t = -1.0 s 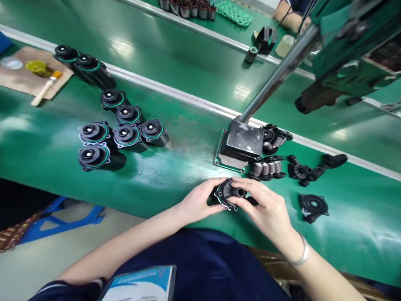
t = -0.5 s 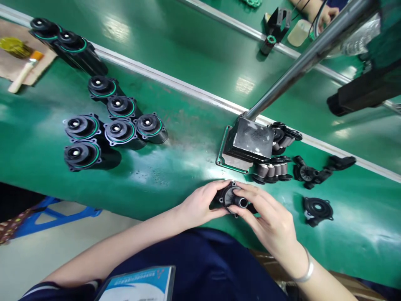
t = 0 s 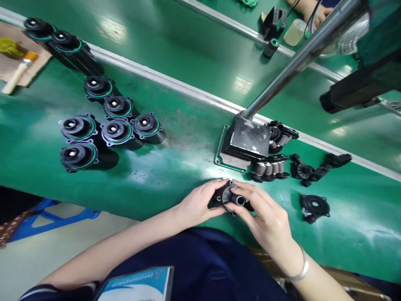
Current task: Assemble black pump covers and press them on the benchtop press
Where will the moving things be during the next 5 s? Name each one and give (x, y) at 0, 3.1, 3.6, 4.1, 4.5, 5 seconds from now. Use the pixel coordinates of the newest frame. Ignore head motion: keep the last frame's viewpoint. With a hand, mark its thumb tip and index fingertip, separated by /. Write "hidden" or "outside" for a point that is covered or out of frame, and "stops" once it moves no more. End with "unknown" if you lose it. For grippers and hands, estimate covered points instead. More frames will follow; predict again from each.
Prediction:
black cylindrical pump housing with green seal: (222, 196) (275, 133) (274, 134) (224, 200) (219, 197) (225, 198)
black pump cover with spout: (234, 197) (304, 123) (303, 125) (237, 201) (232, 203) (265, 198)
left hand: (227, 209)/(230, 182) (285, 144)/(288, 109) (284, 144)/(287, 109) (229, 211)/(237, 191) (225, 212)/(226, 173) (224, 217)/(228, 181)

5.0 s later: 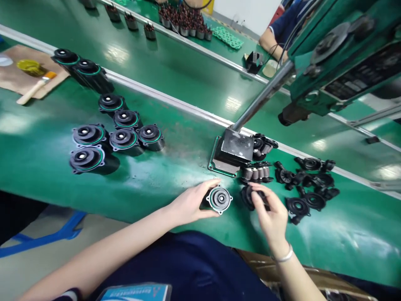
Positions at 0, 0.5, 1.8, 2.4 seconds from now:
black pump cover with spout: (252, 197) (220, 222) (225, 199) (223, 200)
left hand: (217, 217)/(220, 183) (213, 197)/(221, 192) (220, 213)/(219, 189) (219, 213)/(219, 187)
right hand: (255, 196)/(254, 188) (229, 207)/(225, 196) (231, 207)/(224, 193) (226, 209)/(224, 195)

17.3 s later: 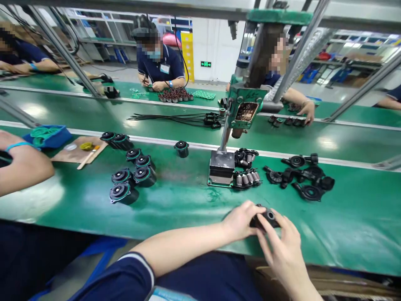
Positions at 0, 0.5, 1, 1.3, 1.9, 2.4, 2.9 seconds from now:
black cylindrical pump housing with green seal: (258, 219) (356, 214) (396, 212) outside hidden hidden hidden
black pump cover with spout: (268, 217) (382, 217) outside outside hidden hidden hidden
black cylindrical pump housing with green seal: (182, 149) (182, 149) (185, 148) (192, 190) (213, 201) (212, 199) (215, 203)
black pump cover with spout: (310, 193) (310, 193) (310, 193) (310, 193) (274, 210) (261, 215) (223, 197)
left hand: (266, 234)/(265, 210) (225, 198)/(223, 178) (192, 152)/(182, 138) (204, 194)/(195, 174) (220, 212)/(211, 185) (219, 208)/(207, 184) (220, 212)/(214, 192)
right hand: (261, 231)/(260, 216) (358, 219)/(372, 213) (384, 210)/outside (358, 213)/(370, 208) (271, 215)/(280, 207) (261, 218)/(265, 213) (218, 200)/(225, 195)

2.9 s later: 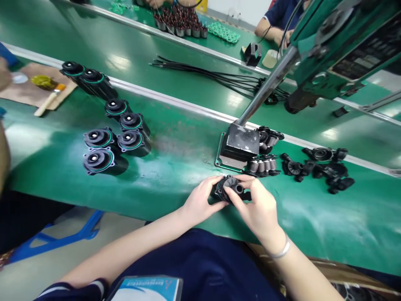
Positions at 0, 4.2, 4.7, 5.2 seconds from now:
black cylindrical pump housing with green seal: (221, 189) (373, 212) stops
black pump cover with spout: (234, 187) outside stops
black cylindrical pump housing with green seal: (103, 161) (225, 187) (225, 189) (224, 191)
black pump cover with spout: hidden (315, 175) (279, 201) (256, 199)
left hand: (226, 201)/(223, 179) (231, 200)/(229, 170) (230, 204)/(226, 173) (226, 202)/(226, 174)
right hand: (230, 192)/(240, 188) (311, 182)/(309, 174) (275, 203)/(278, 197) (257, 205)/(258, 198)

